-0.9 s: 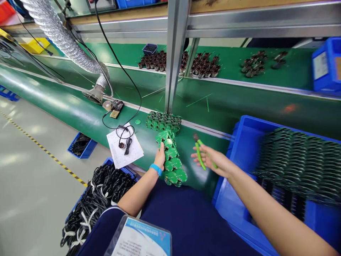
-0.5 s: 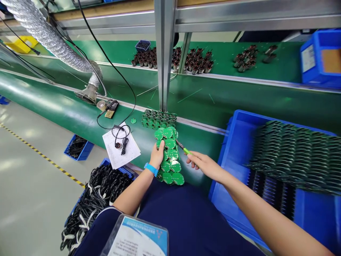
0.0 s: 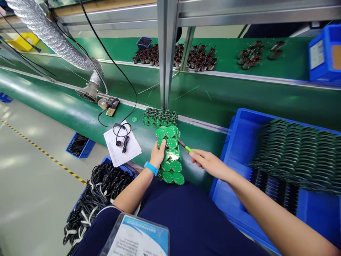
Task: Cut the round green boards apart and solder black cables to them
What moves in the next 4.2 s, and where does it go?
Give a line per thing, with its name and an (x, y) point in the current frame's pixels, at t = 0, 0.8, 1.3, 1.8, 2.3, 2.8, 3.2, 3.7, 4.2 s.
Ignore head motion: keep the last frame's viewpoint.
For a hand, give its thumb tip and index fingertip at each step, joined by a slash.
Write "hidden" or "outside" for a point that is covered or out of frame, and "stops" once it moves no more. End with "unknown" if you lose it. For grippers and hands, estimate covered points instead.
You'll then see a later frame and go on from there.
green-handled cutting pliers: (187, 149) (203, 142) (196, 130) (186, 119) (188, 125) (210, 105) (253, 154) (286, 214) outside
stack of round green board panels: (170, 155) (154, 139) (156, 128) (156, 125) stops
thin green board edge strip: (177, 144) (186, 122) (186, 122) (186, 122) (186, 122) (209, 93) hidden hidden hidden
left hand: (164, 140)/(164, 139) (161, 139)/(152, 129) (155, 136)/(164, 126) (152, 130)/(156, 122) (160, 154)/(161, 148) (160, 149)/(159, 144) (171, 145)/(169, 139) (286, 166)/(309, 157) (284, 165)/(285, 157)
right hand: (188, 153)/(191, 161) (202, 137)/(199, 142) (197, 126)/(197, 127) (183, 124)/(185, 122) (189, 127)/(190, 124) (206, 107)/(209, 105) (248, 153)/(249, 149) (280, 209)/(283, 209) outside

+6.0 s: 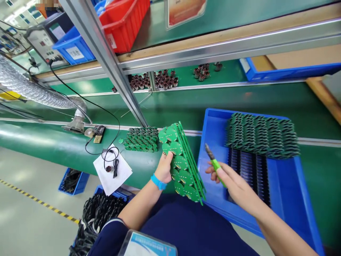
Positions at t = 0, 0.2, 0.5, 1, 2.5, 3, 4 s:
green-handled cutting pliers: (214, 162) (204, 169) (200, 169) (192, 168) (182, 139) (175, 163) (186, 139)
stack of round green board panels: (181, 162) (178, 161) (175, 160) (172, 164) (162, 166) (160, 163) hidden
thin green board edge strip: hidden hidden hidden (181, 161) (171, 133) (170, 107) (170, 107)
left hand: (172, 151)/(176, 149) (165, 149)/(174, 151) (165, 150)/(170, 150) (162, 150)/(171, 152) (151, 154)/(165, 156) (151, 153)/(156, 152) unknown
right hand: (216, 169)/(207, 165) (208, 179)/(199, 169) (202, 176)/(194, 166) (193, 175)/(191, 181) (180, 139)/(177, 148) (174, 167)/(172, 171) (182, 136)/(179, 144)

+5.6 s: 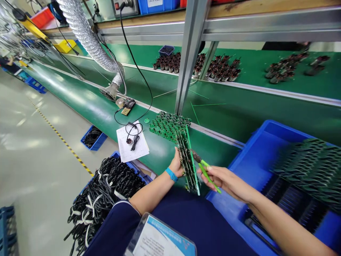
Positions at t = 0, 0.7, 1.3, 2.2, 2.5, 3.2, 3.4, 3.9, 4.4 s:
green-handled cutting pliers: (203, 168) (265, 205) hidden outside outside outside outside outside outside
stack of round green board panels: (186, 160) (193, 159) (321, 221) (321, 222) (322, 223) (307, 217) stops
left hand: (176, 145)/(191, 155) (205, 161)/(197, 149) (321, 239)/outside (304, 209)/(311, 211) (306, 206)/(307, 211) (295, 191)/(296, 188) (289, 183)/(287, 181) (335, 187)/outside (329, 186)/outside
right hand: (206, 164)/(200, 171) (274, 202)/(258, 197) unknown

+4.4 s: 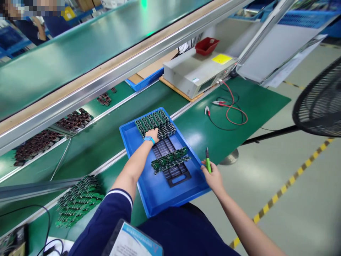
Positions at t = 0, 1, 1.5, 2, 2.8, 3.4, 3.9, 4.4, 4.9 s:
green-handled cutting pliers: (208, 163) (127, 180) (105, 200) (103, 204) (104, 224) (97, 233) (91, 241) (95, 191) (97, 248)
stack of round green board panels: (158, 133) (128, 206) (104, 229) (94, 235) (90, 236) (75, 251) (86, 244) (76, 252) (69, 255)
left hand: (159, 140)/(157, 131) (120, 211)/(118, 206) (74, 228)/(65, 214) (83, 234)/(87, 216) (71, 235)/(84, 227) outside/(71, 235) (69, 247)/(81, 231) outside/(72, 238) outside/(65, 244)
right hand: (202, 165)/(203, 161) (128, 199)/(122, 189) (103, 222)/(101, 210) (92, 235)/(102, 204) (99, 240)/(108, 220) (91, 248)/(102, 228) (85, 252)/(104, 249) (87, 186)/(93, 196) outside/(104, 242)

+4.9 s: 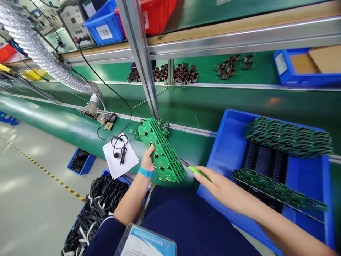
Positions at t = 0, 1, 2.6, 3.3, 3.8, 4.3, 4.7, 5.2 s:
green-handled cutting pliers: (192, 169) (183, 161) (199, 151) (189, 168) (193, 156) (185, 154) (189, 157) (187, 161)
stack of round green board panels: (161, 151) (160, 151) (164, 155) (164, 154) (167, 156) (170, 158) (170, 158) (169, 161)
left hand: (154, 143)/(157, 143) (152, 144)/(157, 145) (157, 147)/(164, 149) (159, 149)/(160, 145) unknown
right hand: (194, 172)/(189, 170) (186, 165)/(182, 165) (197, 145)/(194, 152) (190, 171)/(188, 175) (195, 147)/(187, 155) (187, 158)/(185, 164) (191, 161)/(188, 165) (188, 165)/(193, 175)

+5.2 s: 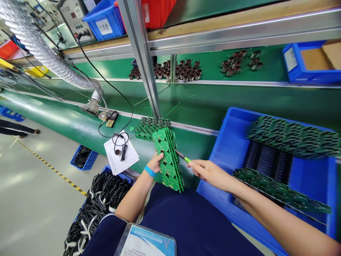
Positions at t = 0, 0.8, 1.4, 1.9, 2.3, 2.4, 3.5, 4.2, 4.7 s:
green-handled cutting pliers: (186, 159) (190, 149) (186, 161) (182, 169) (197, 134) (204, 126) (189, 159) (183, 166) (185, 161)
stack of round green board panels: (168, 159) (169, 158) (169, 157) hidden hidden hidden (170, 156) (175, 161) (170, 158)
thin green board edge strip: hidden hidden hidden hidden (185, 123) (192, 108) (180, 110) stops
right hand: (187, 163)/(192, 173) (191, 148)/(191, 153) (187, 164)/(185, 168) (182, 167)/(180, 175) (198, 131)/(189, 140) (204, 124)/(194, 133) (190, 161)/(191, 169) (183, 164)/(182, 173) (187, 163)/(189, 171)

